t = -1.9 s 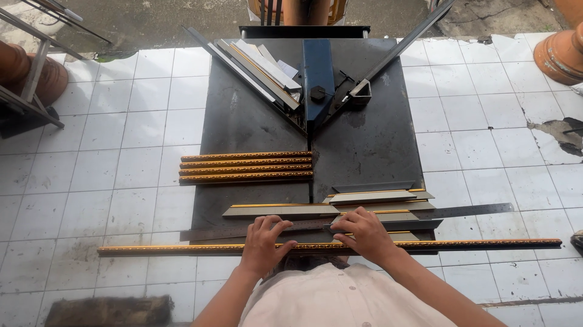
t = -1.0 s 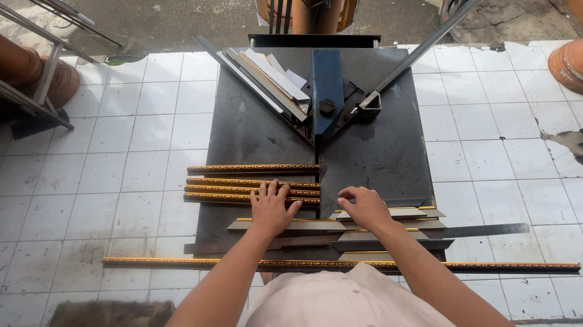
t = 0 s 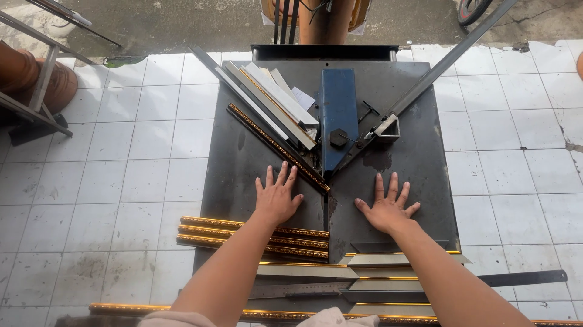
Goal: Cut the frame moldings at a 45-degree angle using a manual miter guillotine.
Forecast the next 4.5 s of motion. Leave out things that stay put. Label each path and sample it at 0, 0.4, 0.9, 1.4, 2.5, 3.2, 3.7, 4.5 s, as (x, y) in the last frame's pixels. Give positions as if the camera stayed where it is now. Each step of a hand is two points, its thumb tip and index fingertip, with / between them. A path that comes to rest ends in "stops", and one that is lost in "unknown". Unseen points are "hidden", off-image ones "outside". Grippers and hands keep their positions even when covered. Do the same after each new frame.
black and gold ornate molding strip: (278, 148) (284, 149) (284, 149) (282, 125) (282, 129) (282, 143) (285, 156) (325, 143)
small gold molding offcut: hidden hidden hidden (338, 183) (338, 183) (338, 183) (364, 214) outside
left hand: (301, 196)/(294, 167) (301, 200)/(301, 170) (300, 200)/(300, 171) (296, 172)/(301, 147) (296, 179)/(301, 153) (297, 193)/(301, 166) (307, 204)/(302, 181) (458, 223)/(455, 180)
right hand: (359, 198)/(378, 177) (358, 199)/(378, 177) (357, 199)/(378, 178) (357, 174)/(376, 154) (357, 179)/(377, 159) (358, 192)/(378, 171) (356, 213)/(355, 208) (548, 199)/(533, 191)

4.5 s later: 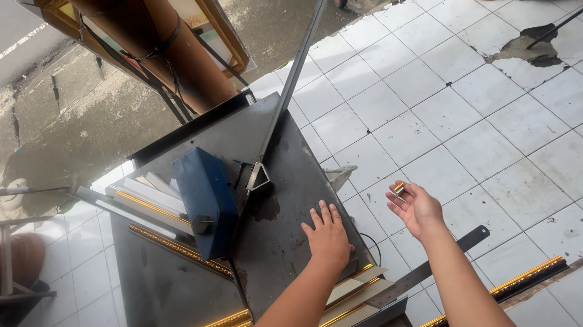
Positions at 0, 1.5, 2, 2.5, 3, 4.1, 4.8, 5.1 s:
black and gold ornate molding strip: (180, 251) (183, 265) (191, 274) (174, 300) outside outside outside outside
short gray mitered piece with gold edge: (351, 286) (351, 286) (351, 286) (351, 286) (351, 286) outside outside outside
left hand: (352, 249)/(331, 206) outside outside outside outside outside outside outside
right hand: (411, 187)/(397, 184) (220, 322)/(214, 295) (227, 295)/(238, 277) (225, 314)/(230, 306) outside (356, 297)/(347, 288) (326, 310)/(321, 294) (328, 312)/(324, 296)

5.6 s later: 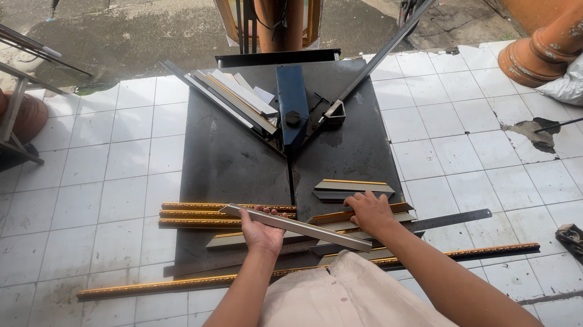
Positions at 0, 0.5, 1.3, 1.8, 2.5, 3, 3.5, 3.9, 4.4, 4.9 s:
black and gold ornate molding strip: (296, 227) (309, 223) (275, 240) (246, 278) (272, 210) (269, 191) (263, 190) (262, 191) (260, 192) (157, 169)
longer gray and black mitered piece with gold edge: (355, 215) (321, 170) (264, 230) (235, 268) (250, 194) (250, 179) (238, 178) (236, 177) (231, 177) (108, 169)
black pen: hidden hidden hidden (276, 261) (305, 206) (333, 206) (328, 198) (326, 196) (325, 194) (174, 147)
left hand: (238, 211)/(259, 207) (251, 194)/(268, 193) (221, 210)/(230, 210) (183, 261)/(200, 256) (223, 179)/(226, 181) (224, 163)/(238, 153) (213, 164)/(229, 151) (213, 164)/(224, 150) (210, 164)/(217, 151) (181, 152)/(195, 150)
right hand: (351, 219)/(348, 204) (340, 171)/(319, 165) (278, 205)/(276, 215) (288, 259)/(288, 254) (286, 217)/(286, 210) (305, 207)/(306, 205) (300, 202)/(300, 199) (301, 200)/(299, 197) (296, 198)/(295, 197) (158, 160)/(123, 142)

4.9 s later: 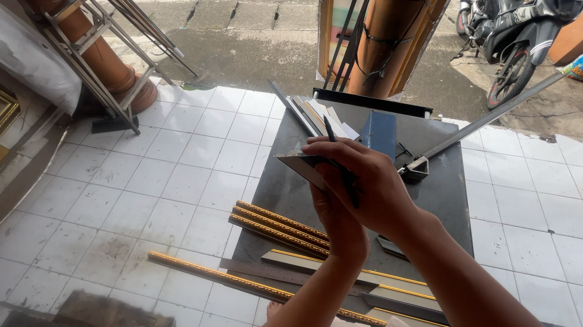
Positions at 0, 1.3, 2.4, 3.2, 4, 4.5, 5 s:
black and gold ornate molding strip: (308, 174) (332, 201) (298, 196) (291, 201) (295, 201) stops
longer gray and black mitered piece with gold edge: (319, 166) (324, 178) (282, 179) (276, 181) (280, 181) stops
black pen: (341, 162) (356, 162) (413, 189) (396, 204) (399, 205) (398, 204) (398, 200)
left hand: (325, 165)/(333, 167) (291, 160)/(301, 160) (227, 140)/(238, 138) (226, 149)/(236, 147) (229, 145)/(241, 144) (231, 146)/(237, 142) (230, 143)/(234, 138)
right hand: (322, 168)/(304, 146) (323, 163)/(321, 150) (398, 199)/(384, 202) (375, 212)/(372, 219) (379, 213)/(376, 220) (379, 212)/(376, 220) (381, 205)/(379, 215)

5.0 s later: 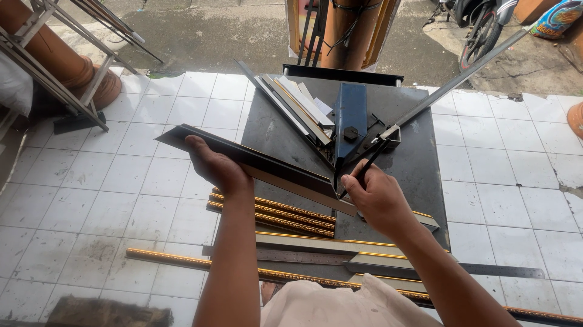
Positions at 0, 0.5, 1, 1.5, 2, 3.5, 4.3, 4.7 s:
black and gold ornate molding strip: (262, 177) (262, 175) (262, 175) (263, 175) (269, 184) (284, 211) (359, 157) (354, 126)
longer gray and black mitered piece with gold edge: (254, 162) (254, 159) (252, 158) (255, 159) (262, 171) (349, 263) stops
black pen: (364, 169) (365, 166) (365, 166) (368, 163) (386, 165) (385, 237) (396, 236) (396, 236)
left hand: (184, 127)/(192, 123) (184, 126)/(192, 122) (183, 125)/(193, 121) (184, 130)/(193, 125) (204, 165)/(206, 169) (224, 178)/(246, 182) (369, 157)/(349, 152) (364, 171)/(351, 166)
right hand: (348, 176)/(347, 186) (350, 172)/(349, 183) (350, 171)/(349, 182) (353, 168)/(352, 179) (376, 163)/(363, 162) (395, 239)/(401, 237) (353, 185)/(346, 196) (396, 142)/(391, 144)

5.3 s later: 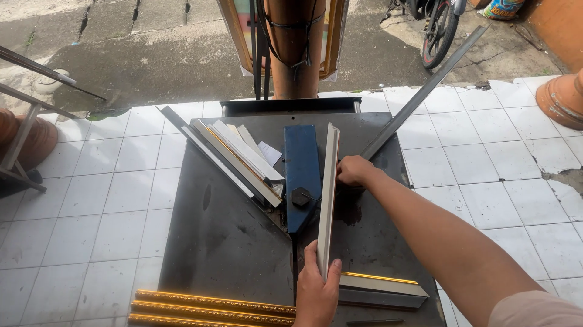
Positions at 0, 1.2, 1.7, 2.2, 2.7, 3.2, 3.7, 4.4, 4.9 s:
black and gold ornate molding strip: (328, 200) (341, 215) (358, 241) (331, 239) (349, 251) (358, 233) (337, 238) (350, 240) (335, 229)
metal stop block clamp: (357, 174) (369, 150) (371, 162) (371, 162) (365, 164) (369, 157) (372, 151) (378, 155) (378, 155)
left hand: (336, 259)/(319, 244) (337, 271)/(322, 248) (331, 297)/(329, 264) (314, 299)/(306, 277) (331, 311)/(316, 291) (343, 288)/(330, 272) (327, 297)/(310, 282) (329, 297)/(320, 276) (294, 281)/(289, 278)
right hand: (340, 177)/(335, 180) (355, 154)/(355, 149) (363, 227)/(360, 236) (339, 216)/(337, 226) (351, 166)/(358, 160) (353, 150)/(359, 142) (354, 161)/(362, 142) (350, 236)/(349, 245) (331, 223)/(339, 232)

